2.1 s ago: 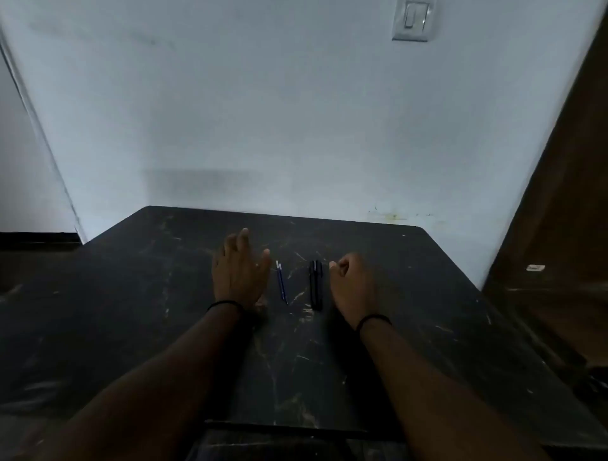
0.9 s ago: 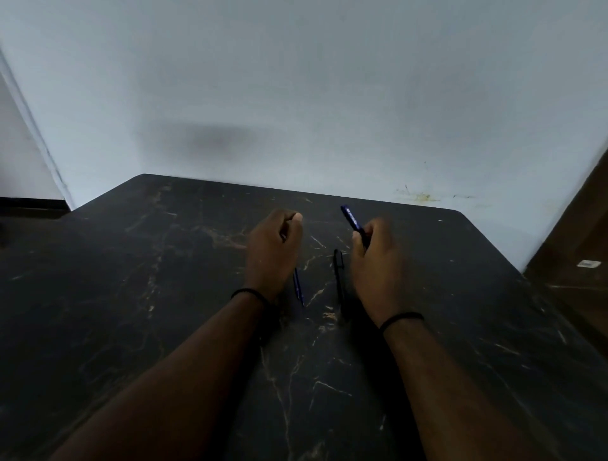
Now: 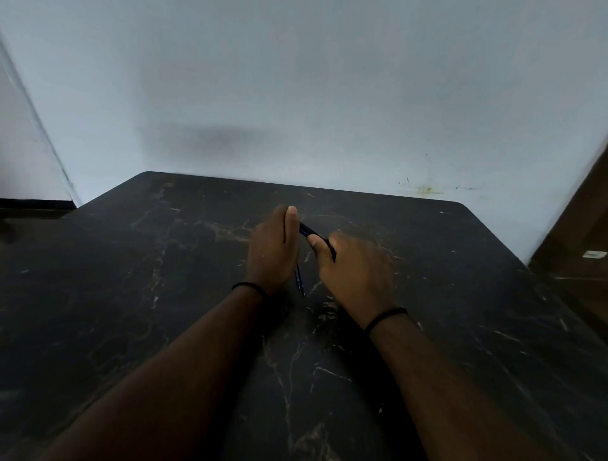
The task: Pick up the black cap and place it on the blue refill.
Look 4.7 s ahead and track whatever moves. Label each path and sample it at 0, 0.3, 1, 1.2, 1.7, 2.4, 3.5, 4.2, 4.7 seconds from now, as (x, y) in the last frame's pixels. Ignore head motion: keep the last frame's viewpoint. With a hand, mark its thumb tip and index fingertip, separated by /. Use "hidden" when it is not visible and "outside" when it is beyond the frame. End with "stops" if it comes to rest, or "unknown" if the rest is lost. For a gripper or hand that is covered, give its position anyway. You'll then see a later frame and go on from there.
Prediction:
black pen barrel: (328, 246) (338, 251) (357, 232) (349, 236) (327, 260) (325, 256) (330, 251) (336, 251) (336, 253)
black pen cap: (304, 229) (269, 238) (255, 258) (251, 264) stops
black pen grip with blue tip: hidden (318, 237) (345, 211) (332, 212) (309, 221) (305, 220) (305, 227) stops
left hand: (291, 207)/(295, 232) (256, 216)/(262, 241) (280, 207)/(273, 217) (309, 210)/(322, 211) (309, 220)/(327, 220) (307, 215)/(320, 215) (304, 221)/(312, 224) (304, 223)/(311, 228) (307, 224)/(312, 229)
right hand: (314, 235)/(332, 261) (321, 238)/(345, 267) (349, 226)/(349, 226) (343, 225)/(331, 231) (319, 236)/(308, 256) (326, 235)/(310, 248) (329, 239)/(321, 254) (321, 246)/(322, 248) (317, 251)/(321, 250)

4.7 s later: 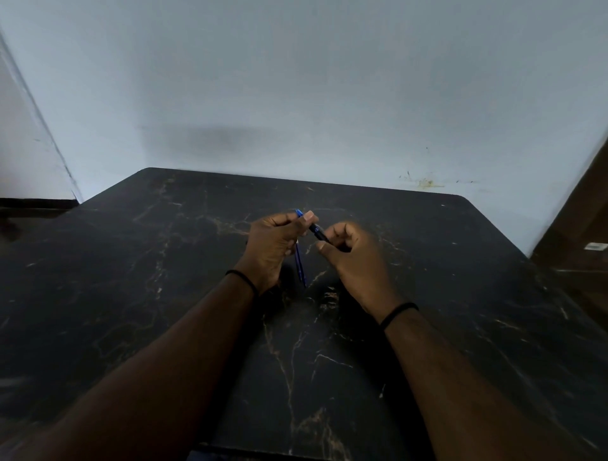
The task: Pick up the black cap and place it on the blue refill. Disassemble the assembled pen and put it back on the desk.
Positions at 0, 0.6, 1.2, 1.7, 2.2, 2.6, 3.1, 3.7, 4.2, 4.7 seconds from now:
black pen barrel: (336, 244) (336, 246) (342, 243) (347, 245) (357, 239) (361, 240) (357, 238) (301, 239) (331, 222) (325, 229)
black pen grip with blue tip: (307, 221) (308, 221) (248, 198) (297, 231) (263, 218) (278, 222) (279, 216) (238, 206) (263, 212) (273, 211)
blue pen refill: hidden hidden (317, 229) (324, 236) (302, 223) (306, 215) (334, 233) (284, 251) (289, 259) (289, 259)
left hand: (307, 216)/(313, 221) (308, 214)/(315, 220) (252, 195)/(262, 202) (311, 229)/(319, 225) (275, 215)/(276, 211) (289, 220)/(273, 240) (296, 210)/(285, 235) (242, 188)/(249, 213) (262, 194)/(279, 213) (274, 194)/(284, 215)
right hand: (318, 243)/(322, 241) (320, 245)/(323, 237) (324, 237)/(325, 246) (330, 240)/(332, 246) (343, 230)/(341, 237) (346, 228)/(343, 238) (335, 225)/(335, 246) (281, 231)/(300, 248) (322, 221)/(322, 213) (315, 227)/(318, 226)

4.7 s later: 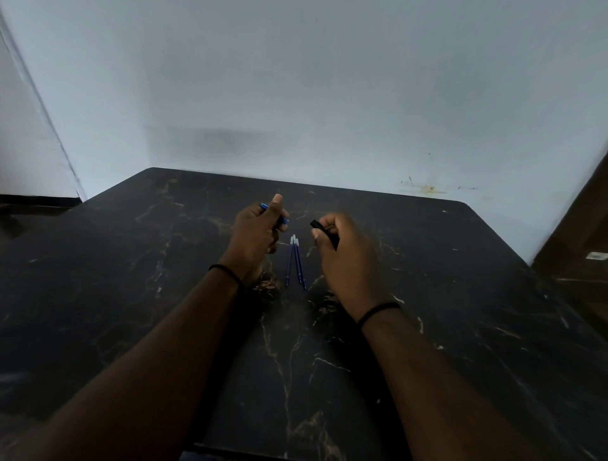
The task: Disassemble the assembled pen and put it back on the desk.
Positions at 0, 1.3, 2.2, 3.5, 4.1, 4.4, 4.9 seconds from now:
black pen barrel: (326, 233) (318, 249) (317, 240) (336, 224) (333, 224) (336, 233) (327, 232)
black pen grip with blue tip: (275, 213) (271, 215) (274, 217) hidden hidden hidden (255, 207)
blue pen refill: (301, 264) (310, 253) (315, 233) (301, 208) (310, 219) (310, 218) (298, 216)
left hand: (276, 197)/(286, 217) (274, 198)/(281, 220) (278, 200)/(285, 223) (282, 209)/(296, 204) (289, 213)/(302, 211) (294, 206)/(303, 181) (239, 188)/(257, 205)
right hand: (316, 230)/(319, 229) (322, 254)/(326, 259) (314, 247)/(321, 255) (327, 220)/(329, 210) (325, 226)/(325, 214) (327, 228)/(324, 226) (318, 231)/(315, 227)

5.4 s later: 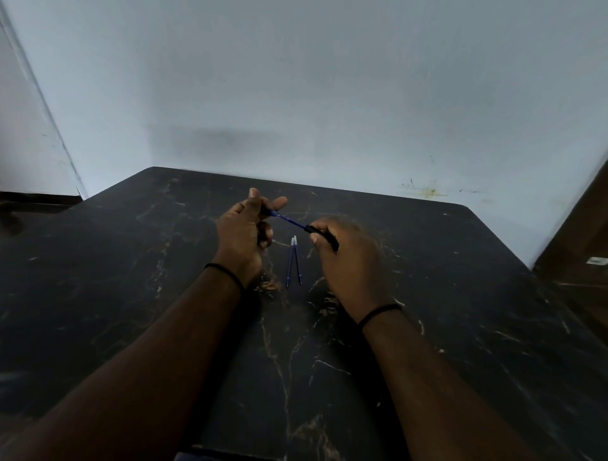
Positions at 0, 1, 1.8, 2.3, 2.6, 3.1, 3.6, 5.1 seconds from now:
black pen grip with blue tip: (265, 211) (270, 213) (267, 213) (289, 222) (293, 222) (297, 223) (298, 220) (296, 217)
left hand: (255, 191)/(266, 208) (260, 193)/(272, 213) (257, 193)/(268, 212) (283, 198)/(288, 217) (287, 201)/(296, 216) (290, 202)/(300, 216) (298, 210)/(299, 219) (295, 210)/(297, 220)
right hand: (315, 233)/(310, 228) (316, 237)/(313, 228) (317, 236)/(313, 228) (312, 235)/(310, 226) (312, 236)/(309, 225) (310, 237)/(311, 223) (312, 240)/(318, 234) (313, 240)/(325, 238)

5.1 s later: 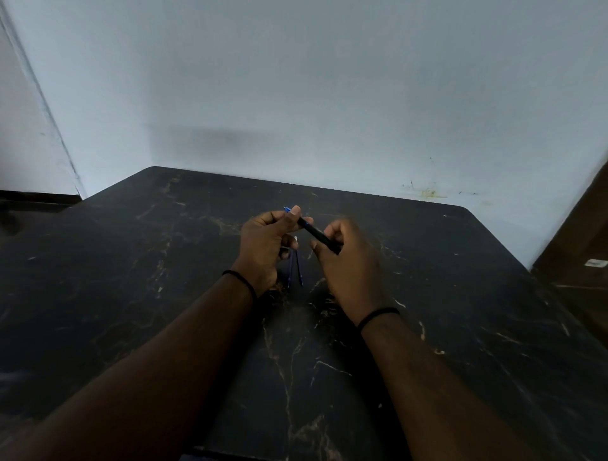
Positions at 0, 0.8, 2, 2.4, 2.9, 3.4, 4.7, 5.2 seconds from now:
black pen barrel: (326, 240) (324, 240) (326, 227) (324, 233) (325, 237) (327, 237) (316, 242) (312, 242)
black pen cap: hidden hidden (257, 259) (264, 239) (272, 213) (267, 203) (285, 218) (283, 218)
black pen grip with blue tip: (297, 218) (297, 218) (310, 202) (305, 209) (298, 218) (300, 216) hidden hidden
left hand: (297, 211)/(298, 220) (296, 211)/(298, 221) (261, 198)/(260, 222) (258, 242)/(250, 254) (276, 215)/(272, 212) (268, 209)/(272, 198) (281, 211)/(287, 205) (274, 211)/(285, 203)
right hand: (314, 240)/(326, 239) (311, 235)/(320, 236) (326, 227)/(323, 241) (321, 231)/(322, 245) (320, 235)/(318, 237) (320, 234)/(321, 239) (307, 241)/(312, 237) (317, 231)/(304, 251)

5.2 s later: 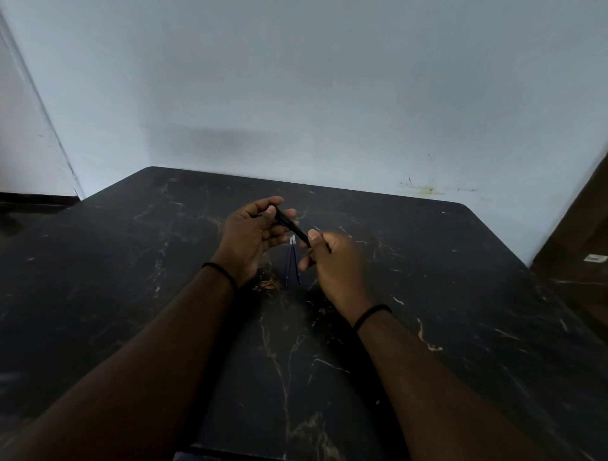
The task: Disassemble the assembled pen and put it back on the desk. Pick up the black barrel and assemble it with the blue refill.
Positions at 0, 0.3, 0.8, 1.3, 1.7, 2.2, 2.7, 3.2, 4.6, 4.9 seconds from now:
black pen barrel: (310, 240) (310, 240) (311, 240) (335, 224) (365, 255) (364, 260) hidden hidden hidden hidden
black pen cap: (280, 217) (281, 216) (284, 219) (320, 197) (357, 242) (361, 244) (360, 242) (360, 239) hidden hidden
black capped pen: hidden hidden hidden hidden (342, 269) (342, 269) (339, 247) (330, 254) (313, 232) (313, 235)
left hand: (271, 209)/(282, 202) (271, 208)/(282, 202) (274, 211)/(282, 206) (278, 204)/(279, 199) (293, 222)/(295, 222) (290, 222)/(291, 223) (286, 221)/(289, 226) (282, 221)/(285, 230) (287, 197)/(295, 220) (294, 203)/(288, 235)
right hand: (314, 229)/(301, 249) (310, 231)/(303, 249) (307, 234)/(306, 248) (334, 222)/(331, 236) (369, 249)/(373, 269) (365, 253)/(371, 265) (337, 244)/(348, 257) (334, 256)/(342, 264) (321, 246)/(317, 230) (314, 238)/(314, 233)

